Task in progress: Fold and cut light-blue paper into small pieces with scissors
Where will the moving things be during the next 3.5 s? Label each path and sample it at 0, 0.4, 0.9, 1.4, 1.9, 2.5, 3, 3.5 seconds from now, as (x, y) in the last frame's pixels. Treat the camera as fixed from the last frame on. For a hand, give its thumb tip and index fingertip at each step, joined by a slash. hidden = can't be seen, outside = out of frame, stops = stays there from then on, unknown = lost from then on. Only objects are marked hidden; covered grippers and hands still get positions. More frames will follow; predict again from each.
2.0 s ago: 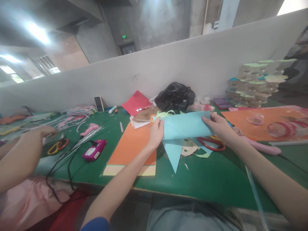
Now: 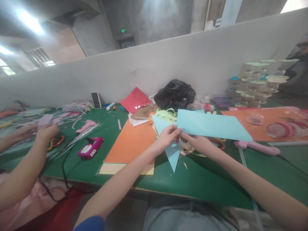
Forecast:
light-blue paper sheet: (209, 125) (206, 119) (196, 116) (194, 104) (172, 109) (190, 123) (191, 116) (193, 118)
left hand: (183, 127)/(178, 134) (180, 125)/(174, 131) (182, 127)/(174, 134) (176, 124)/(169, 130) (167, 121)/(161, 127) (174, 133)/(174, 134) (184, 140)/(180, 128) (172, 132)/(175, 124)
right hand: (180, 134)/(184, 141) (182, 130)/(188, 139) (186, 126)/(195, 136) (213, 110)/(213, 118) (217, 111)/(219, 115) (195, 117)/(186, 124) (196, 119)/(196, 125) (203, 114)/(212, 127)

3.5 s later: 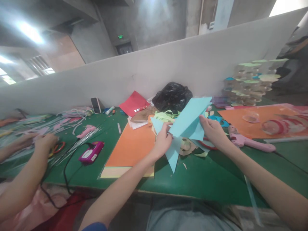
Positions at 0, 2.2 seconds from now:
light-blue paper sheet: (190, 119) (156, 106)
red and yellow scissors: (206, 143) (196, 132)
left hand: (171, 133)/(173, 125) (148, 113)/(147, 114)
right hand: (199, 115)/(209, 127) (205, 136)/(205, 135)

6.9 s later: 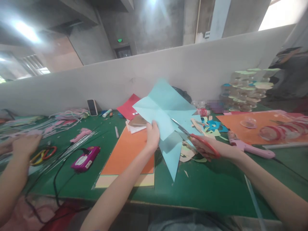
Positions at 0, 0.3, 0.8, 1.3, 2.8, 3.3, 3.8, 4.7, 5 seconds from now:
light-blue paper sheet: (163, 109) (162, 109) (165, 110) (167, 111) (174, 112) (175, 114) (175, 114) (178, 115) (178, 116)
left hand: (153, 120)/(155, 122) (154, 120)/(154, 123) (156, 122)/(156, 123) (156, 121)/(157, 120) (161, 122)/(162, 119) (162, 123)/(164, 119) (164, 123)/(165, 120) (167, 124)/(167, 120) (168, 124)/(169, 121)
right hand: (189, 137)/(192, 144) (188, 135)/(193, 143) (187, 136)/(195, 146) (189, 137)/(199, 149) unknown

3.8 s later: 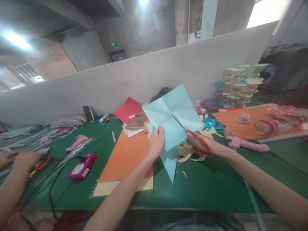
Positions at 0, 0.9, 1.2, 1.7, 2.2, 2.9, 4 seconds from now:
light-blue paper sheet: (171, 116) (174, 116) (173, 117) (172, 123) (172, 125) (172, 126) (175, 129)
left hand: (160, 125)/(161, 122) (163, 126)/(164, 121) (164, 126)/(165, 122) (166, 126)/(167, 124) (167, 127)/(169, 125) (168, 128)/(170, 126) (172, 131)/(173, 130)

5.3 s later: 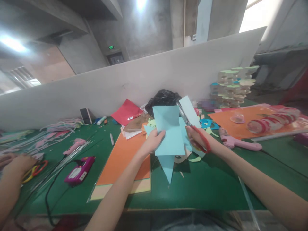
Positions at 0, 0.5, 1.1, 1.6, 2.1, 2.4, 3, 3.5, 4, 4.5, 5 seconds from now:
light-blue paper sheet: (168, 130) (152, 120) (152, 119) (180, 127) (192, 139) (194, 143) (188, 139) (152, 122) (153, 121) (155, 123) (152, 120)
red and yellow scissors: (193, 130) (190, 143) (210, 130) (233, 108) (232, 109) (227, 111) (224, 113) (203, 121) (199, 126) (193, 131) (191, 132)
light-blue paper piece: (189, 112) (189, 112) (189, 112) (189, 112) (189, 112) (207, 144) (197, 139) (155, 122) (155, 121) (157, 123) (154, 119)
left hand: (165, 131)/(166, 132) (150, 122)/(151, 121) (152, 122)/(152, 122) (170, 129)/(172, 122) (182, 135)/(184, 133) (186, 136)/(188, 132) (182, 131)/(182, 131) (146, 124)/(145, 124) (145, 125)/(145, 123) (147, 126)/(147, 124) (144, 125)/(143, 122)
right hand: (185, 126)/(191, 138) (183, 141)/(201, 155) (214, 120)/(211, 145) (234, 101)/(231, 116) (228, 104)/(229, 116) (223, 105)/(223, 118) (218, 108)/(219, 120) (193, 121)/(203, 130) (194, 126)/(202, 131) (194, 135)/(198, 133) (188, 140)/(195, 134)

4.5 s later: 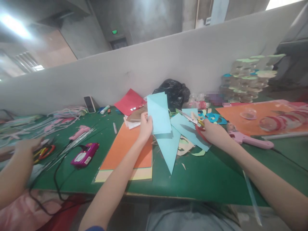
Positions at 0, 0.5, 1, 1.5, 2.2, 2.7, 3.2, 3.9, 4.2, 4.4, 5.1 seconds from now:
light-blue paper sheet: (159, 114) (155, 111) (151, 108) (153, 109) (162, 114) (171, 115) (173, 122) (175, 122) (176, 122) (169, 115) (164, 117)
red and yellow scissors: (197, 124) (195, 125) (192, 128) (192, 127) (213, 113) (240, 107) (220, 115) (199, 123) stops
light-blue paper piece: (161, 114) (157, 110) (153, 108) (155, 109) (164, 114) (174, 114) (175, 122) (176, 122) (177, 122) (170, 115) (165, 117)
light-blue paper piece: (190, 131) (190, 131) (190, 131) (190, 131) (192, 114) (199, 127) (183, 122) (180, 123) (179, 123) (170, 114) (165, 116)
left hand: (150, 117)/(149, 114) (147, 115)/(146, 112) (144, 114)/(143, 111) (145, 114)/(144, 111) (152, 117)/(151, 114) (162, 121)/(162, 118) (167, 124)/(167, 120) (171, 122)/(168, 119) (171, 124)/(168, 119) (162, 120)/(162, 117) (157, 120)/(157, 117)
right hand: (198, 128)/(203, 127) (192, 133)/(200, 128) (191, 135)/(197, 128) (192, 131)/(196, 127) (198, 118)/(203, 118) (209, 118)/(213, 115) unknown

